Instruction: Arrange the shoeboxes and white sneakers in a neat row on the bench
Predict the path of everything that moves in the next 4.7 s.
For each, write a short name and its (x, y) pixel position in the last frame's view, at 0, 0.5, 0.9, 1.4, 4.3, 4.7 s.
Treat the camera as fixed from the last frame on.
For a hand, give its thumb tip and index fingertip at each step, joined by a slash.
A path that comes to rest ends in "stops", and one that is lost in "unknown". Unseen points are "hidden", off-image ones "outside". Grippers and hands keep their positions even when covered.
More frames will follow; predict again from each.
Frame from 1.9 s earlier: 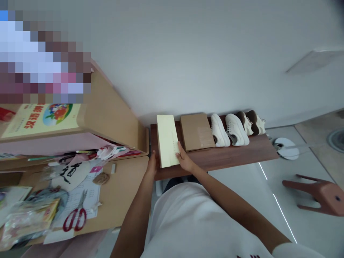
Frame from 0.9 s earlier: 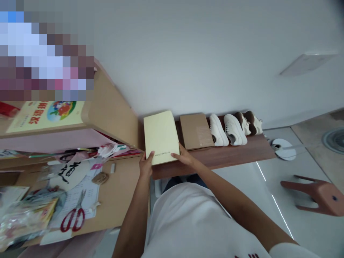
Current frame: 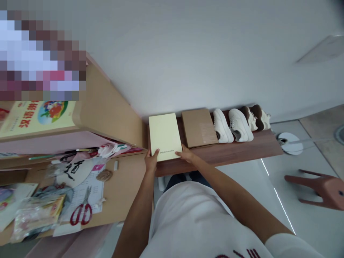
right hand: (172, 153)/(175, 144) (176, 150)/(182, 141) (202, 140)/(208, 132) (211, 136)/(214, 127) (222, 131)/(217, 126) (219, 129)/(216, 126)

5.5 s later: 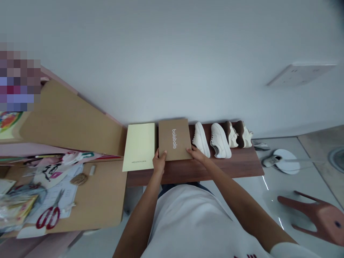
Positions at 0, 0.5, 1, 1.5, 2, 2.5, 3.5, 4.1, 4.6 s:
white sneaker: (220, 140) (220, 140) (220, 140) (220, 140) (219, 140) (219, 140) (217, 139) (212, 139) (209, 138)
left hand: (166, 151)/(161, 146) (165, 152)/(161, 148) (171, 155)/(160, 150) (207, 160)/(199, 150) (201, 158)/(194, 151) (203, 156)/(200, 153) (203, 156)/(206, 153) (202, 156)/(204, 154) (201, 154)/(203, 153)
right hand: (186, 148)/(185, 145) (184, 149)/(185, 146) (191, 150)/(192, 144) (213, 155)/(210, 148) (214, 157)/(212, 157) unknown

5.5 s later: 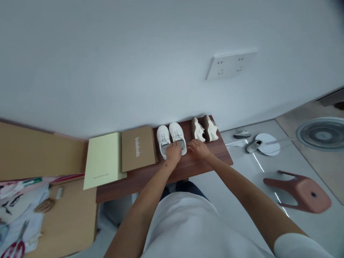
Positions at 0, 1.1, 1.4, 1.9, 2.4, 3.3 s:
left hand: (181, 149)/(179, 146) (203, 141)/(204, 141) (198, 139)/(198, 139) (203, 142)/(203, 140) (203, 142)/(202, 140) (194, 142)/(194, 138)
right hand: (189, 147)/(189, 147) (210, 141)/(212, 138) (209, 139)/(210, 136) (210, 138)/(210, 133) (210, 139)/(209, 135) (205, 137)/(207, 135)

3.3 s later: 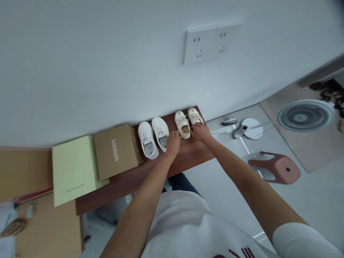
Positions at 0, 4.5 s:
brown cardboard shoebox: (116, 150) (43, 196)
small cream sneaker with brown sole: (196, 118) (198, 131)
right hand: (190, 132)/(192, 129) (75, 198)/(85, 187)

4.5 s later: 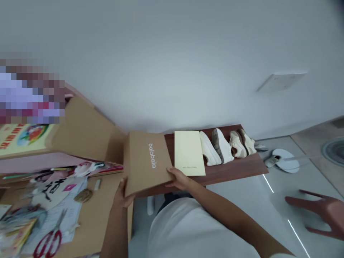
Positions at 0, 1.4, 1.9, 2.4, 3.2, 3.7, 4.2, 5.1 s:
brown cardboard shoebox: (148, 161) (147, 155) (145, 156) (151, 155) stops
right hand: (168, 169)/(165, 165) (207, 160)/(205, 160) (194, 163)/(197, 157) (194, 161)/(197, 155) (167, 174)/(171, 168) (160, 166)/(168, 158) (160, 162)/(170, 156) (160, 161)/(168, 156)

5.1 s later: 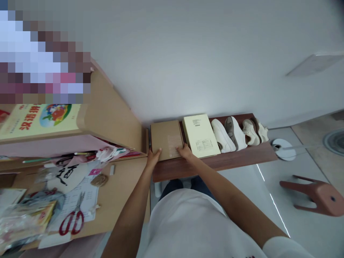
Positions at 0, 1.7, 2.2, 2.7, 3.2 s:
brown cardboard shoebox: (167, 140) (161, 137) (161, 140) (169, 140) (168, 139)
left hand: (161, 149)/(156, 146) (160, 152)/(155, 144) (157, 152)/(157, 148) (159, 150)/(162, 151) (157, 153)/(158, 152)

